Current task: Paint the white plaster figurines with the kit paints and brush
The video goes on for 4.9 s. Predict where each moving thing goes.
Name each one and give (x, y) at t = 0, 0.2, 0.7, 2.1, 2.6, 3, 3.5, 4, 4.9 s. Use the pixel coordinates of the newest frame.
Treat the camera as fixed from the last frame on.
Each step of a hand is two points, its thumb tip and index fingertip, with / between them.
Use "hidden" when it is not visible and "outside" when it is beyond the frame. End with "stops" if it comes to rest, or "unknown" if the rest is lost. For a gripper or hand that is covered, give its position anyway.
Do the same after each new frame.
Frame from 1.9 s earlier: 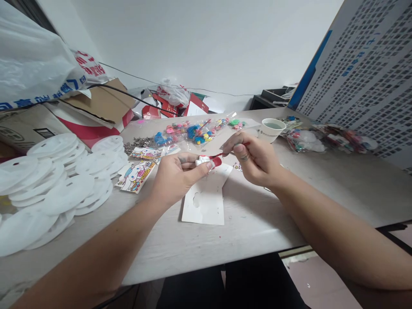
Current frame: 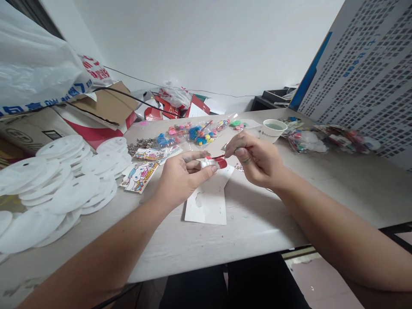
small plaster figurine: (214, 163) (214, 163) (213, 164) (207, 166) (206, 166) (207, 165) (204, 167) (207, 161) (211, 159)
thin red paintbrush: (221, 157) (220, 157) (218, 159) (211, 166) (208, 165) (209, 166) (211, 162) (226, 153) (228, 152)
left hand: (217, 167)/(210, 156) (217, 167)/(209, 156) (219, 169)/(207, 153) (205, 173)/(199, 151) (203, 173)/(198, 151) (204, 173)/(196, 150) (204, 171)/(197, 148) (201, 165)/(202, 143) (211, 165)/(194, 141)
right hand: (237, 152)/(227, 157) (237, 154)/(227, 158) (233, 157)/(223, 161) (221, 169)/(212, 175) (223, 168)/(211, 176) (221, 170)/(212, 177) (227, 165)/(216, 168) (244, 135)/(235, 148) (251, 146)/(238, 151)

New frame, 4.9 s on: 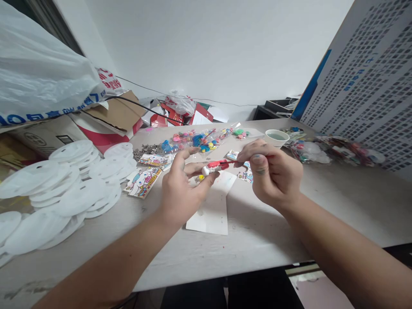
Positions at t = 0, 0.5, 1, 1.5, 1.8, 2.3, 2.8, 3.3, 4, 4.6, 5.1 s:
small plaster figurine: (214, 167) (215, 167) (213, 168) (215, 169) (216, 168) (215, 168) (213, 167) (214, 166) (211, 164) (214, 180) (207, 189)
thin red paintbrush: (232, 162) (231, 160) (234, 161) (232, 161) (235, 164) (239, 153) (231, 159) (232, 160) (241, 159) (243, 149) (236, 157)
left hand: (215, 174)/(198, 150) (219, 171)/(200, 152) (209, 175)/(196, 150) (205, 176)/(202, 149) (204, 175)/(204, 149) (204, 176)/(200, 147) (203, 174)/(197, 146) (203, 174)/(199, 147) (212, 163)/(199, 153) (217, 178)/(200, 162) (212, 184)/(191, 161)
right hand: (254, 158)/(241, 162) (250, 151)/(239, 158) (255, 141)/(241, 155) (249, 145)/(237, 159) (249, 147)/(238, 160) (258, 142)/(244, 153) (255, 161)/(240, 167) (259, 160)/(241, 165) (256, 137)/(246, 156) (257, 131)/(247, 145) (248, 136)/(240, 151)

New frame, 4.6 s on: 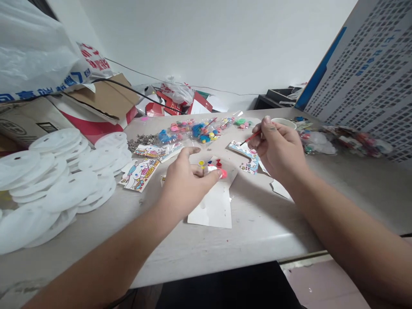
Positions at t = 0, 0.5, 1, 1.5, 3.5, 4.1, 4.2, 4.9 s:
small plaster figurine: (216, 173) (208, 182) (203, 193) (204, 194) (210, 186) stops
thin red paintbrush: (250, 138) (242, 147) (238, 149) (230, 157) (212, 154) (210, 156) (210, 156) (210, 162)
left hand: (221, 170)/(201, 153) (214, 176)/(191, 152) (203, 203)/(197, 161) (202, 210)/(206, 182) (204, 169)/(201, 169) (203, 166)/(192, 175) (205, 167)/(193, 175) (206, 174)/(202, 174)
right hand: (268, 116)/(254, 134) (257, 122)/(246, 140) (250, 126)/(242, 145) (237, 135)/(234, 151) (215, 143)/(212, 154) (214, 149)/(211, 155) (213, 148)/(213, 155) (216, 160)/(209, 163)

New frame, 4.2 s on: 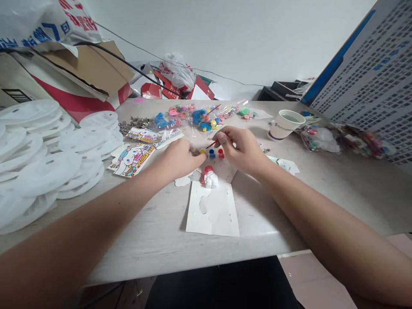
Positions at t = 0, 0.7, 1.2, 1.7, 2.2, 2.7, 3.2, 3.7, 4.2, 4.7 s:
thin red paintbrush: (212, 144) (212, 151) (211, 149) (219, 161) (217, 163) (216, 163) (215, 165) (213, 165) stops
left hand: (206, 156)/(192, 164) (205, 163)/(201, 164) (204, 163)/(201, 164) (202, 164)/(200, 160) (210, 186)/(205, 164) (213, 188)/(208, 165) (212, 188)/(207, 174) stops
right hand: (217, 135)/(215, 143) (219, 149)/(210, 152) (216, 140)/(212, 148) (218, 143)/(222, 163) (216, 149)/(219, 166) (216, 154)/(217, 164) (214, 157)/(217, 166) (213, 160)/(217, 168) (211, 162)/(215, 167) (213, 162)/(213, 168)

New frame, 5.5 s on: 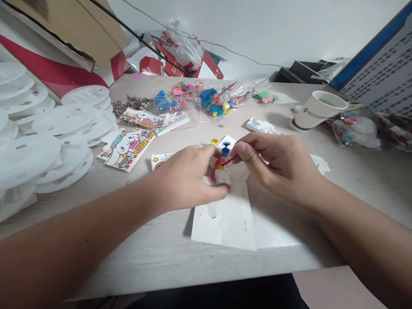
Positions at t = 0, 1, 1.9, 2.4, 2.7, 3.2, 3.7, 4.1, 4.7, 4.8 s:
small plaster figurine: (221, 172) (221, 172) (221, 171) (221, 165) (224, 164) (224, 164) (224, 163) (221, 156) (195, 117) (195, 118)
thin red paintbrush: (230, 160) hidden (239, 155) (255, 152) (253, 150) (260, 148) (272, 143) (267, 137) (221, 139) (219, 139)
left hand: (224, 186)/(217, 168) (225, 186)/(222, 164) (226, 186)/(217, 169) (220, 180)/(218, 154) (221, 177)/(219, 151) (222, 178)/(222, 148) (224, 184)/(223, 141) (222, 175)/(217, 131) (199, 136)/(189, 100) (199, 136)/(190, 100)

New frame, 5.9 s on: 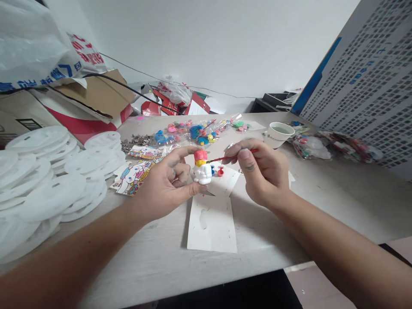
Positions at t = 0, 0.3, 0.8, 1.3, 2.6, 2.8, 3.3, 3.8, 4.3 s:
small plaster figurine: (202, 167) (203, 169) (203, 170) (203, 171) (208, 185) stops
thin red paintbrush: (220, 159) (218, 161) (222, 162) (223, 161) (223, 166) (221, 166) (215, 166) (217, 178) (214, 184)
left hand: (203, 182)/(201, 150) (207, 187)/(201, 150) (208, 189)/(203, 151) (206, 188)/(201, 156) (215, 197)/(204, 177) (216, 197)/(206, 177) (214, 200)/(205, 188) (213, 200)/(203, 185) (210, 200)/(200, 181)
right hand: (240, 154)/(227, 155) (245, 157)/(231, 158) (248, 157)/(233, 159) (249, 154)/(235, 158) (225, 151)/(230, 164) (222, 155)/(225, 164) (215, 163)/(217, 170) (221, 162)/(219, 172) (220, 176)/(216, 182)

